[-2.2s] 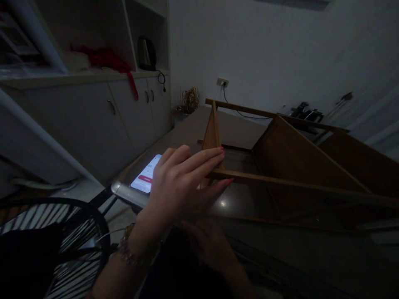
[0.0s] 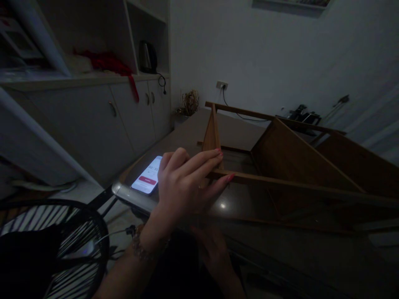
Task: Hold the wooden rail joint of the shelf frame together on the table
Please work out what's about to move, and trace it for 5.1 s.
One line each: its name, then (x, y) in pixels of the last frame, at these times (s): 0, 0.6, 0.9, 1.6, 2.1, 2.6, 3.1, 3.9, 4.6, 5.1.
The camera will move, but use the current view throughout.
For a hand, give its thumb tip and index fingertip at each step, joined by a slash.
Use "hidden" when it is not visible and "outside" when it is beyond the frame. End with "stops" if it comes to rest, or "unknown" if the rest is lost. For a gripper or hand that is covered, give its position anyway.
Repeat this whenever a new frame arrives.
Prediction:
right hand: (200, 239)/(191, 227) (203, 240)/(193, 232) (201, 238)/(193, 224) (197, 239)/(190, 226) (187, 237)/(184, 232) (201, 237)/(190, 228) (200, 236)/(192, 224) (190, 231)/(187, 229) (191, 235)/(190, 231) (191, 233)/(190, 231)

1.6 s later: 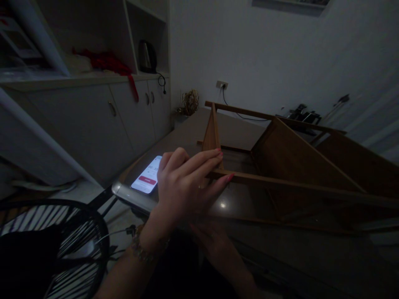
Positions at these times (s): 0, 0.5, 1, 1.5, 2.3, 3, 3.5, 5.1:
left hand: (230, 172)/(223, 158) (230, 173)/(222, 158) (231, 172)/(223, 157) (231, 173)/(223, 157) (230, 173)/(224, 158) (230, 172)/(223, 158) (230, 172)/(222, 158) (191, 198)/(186, 207)
right hand: (197, 239)/(190, 226) (187, 237)/(184, 231) (200, 237)/(190, 227) (200, 236)/(192, 224) (190, 231)/(187, 229) (191, 235)/(190, 231) (191, 233)/(190, 231) unknown

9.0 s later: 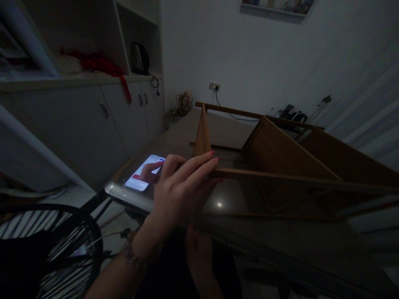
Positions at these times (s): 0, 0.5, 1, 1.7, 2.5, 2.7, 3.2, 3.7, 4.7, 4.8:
right hand: (189, 226)/(185, 250) (196, 227)/(184, 243) (191, 225)/(185, 226) (189, 225)/(189, 225) (191, 227)/(189, 222) (193, 224)/(188, 221) (191, 227)/(190, 223) (192, 225)/(188, 225) stops

